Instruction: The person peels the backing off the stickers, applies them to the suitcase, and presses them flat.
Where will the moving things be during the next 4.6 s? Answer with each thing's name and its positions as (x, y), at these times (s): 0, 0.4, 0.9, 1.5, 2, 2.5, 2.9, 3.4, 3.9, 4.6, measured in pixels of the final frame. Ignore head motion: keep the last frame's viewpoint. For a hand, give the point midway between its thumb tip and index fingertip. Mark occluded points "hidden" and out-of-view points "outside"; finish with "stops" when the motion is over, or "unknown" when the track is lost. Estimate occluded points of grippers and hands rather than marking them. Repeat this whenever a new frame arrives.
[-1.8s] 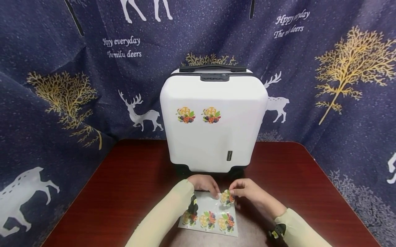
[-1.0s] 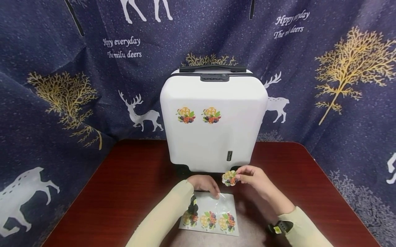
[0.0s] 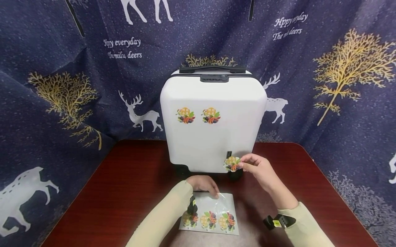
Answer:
colorful fruit sticker: (233, 164) (234, 157) (235, 152) (238, 140) (239, 131) (241, 124) (242, 120) stops
right hand: (239, 164) (241, 158) (241, 151) (245, 141) (246, 132) (249, 125) (250, 120) stops

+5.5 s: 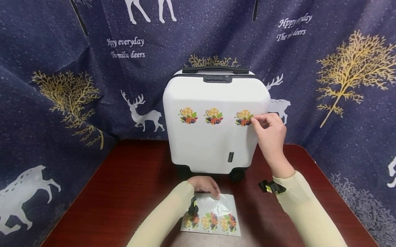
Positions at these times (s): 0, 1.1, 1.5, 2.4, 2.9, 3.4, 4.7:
left hand: (219, 199) (219, 199) (219, 199) (219, 198) (219, 198) (220, 199) (195, 191)
right hand: (254, 118) (256, 132) (253, 149) (242, 184) (234, 196) stops

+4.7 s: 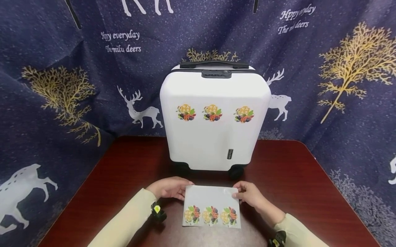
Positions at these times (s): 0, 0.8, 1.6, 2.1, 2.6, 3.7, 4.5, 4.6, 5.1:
colorful fruit sticker: (192, 214) (192, 201) (193, 200) (193, 200) (193, 200) (191, 198) stops
glossy white sticker backing sheet: (212, 206) (210, 194) (209, 195) (210, 194) (210, 194) (207, 192) stops
left hand: (193, 189) (189, 193) stops
right hand: (232, 194) (231, 184) (233, 180) (205, 190) (194, 192) (187, 194) stops

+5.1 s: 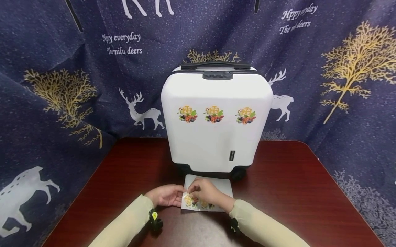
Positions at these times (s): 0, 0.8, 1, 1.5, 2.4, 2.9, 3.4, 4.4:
glossy white sticker backing sheet: (207, 194) (208, 199) (207, 200) (206, 204) (206, 207) (207, 208) (207, 206) (207, 202)

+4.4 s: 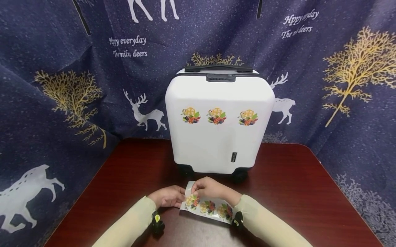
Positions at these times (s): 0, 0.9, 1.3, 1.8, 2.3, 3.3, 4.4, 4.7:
colorful fruit sticker: (192, 202) (194, 196) (193, 192) (193, 185) (190, 179) (189, 158) (190, 150) (190, 149)
right hand: (193, 195) (195, 190) (195, 189) (195, 182) (193, 176) (193, 156) (192, 149) (193, 149)

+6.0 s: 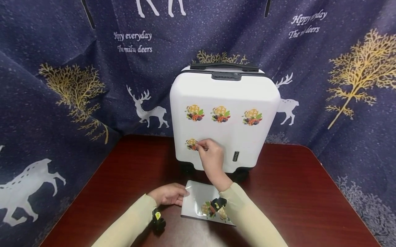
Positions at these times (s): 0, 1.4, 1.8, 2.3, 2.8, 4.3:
right hand: (196, 144) (198, 144) (200, 146) (203, 148) (208, 151) (210, 204)

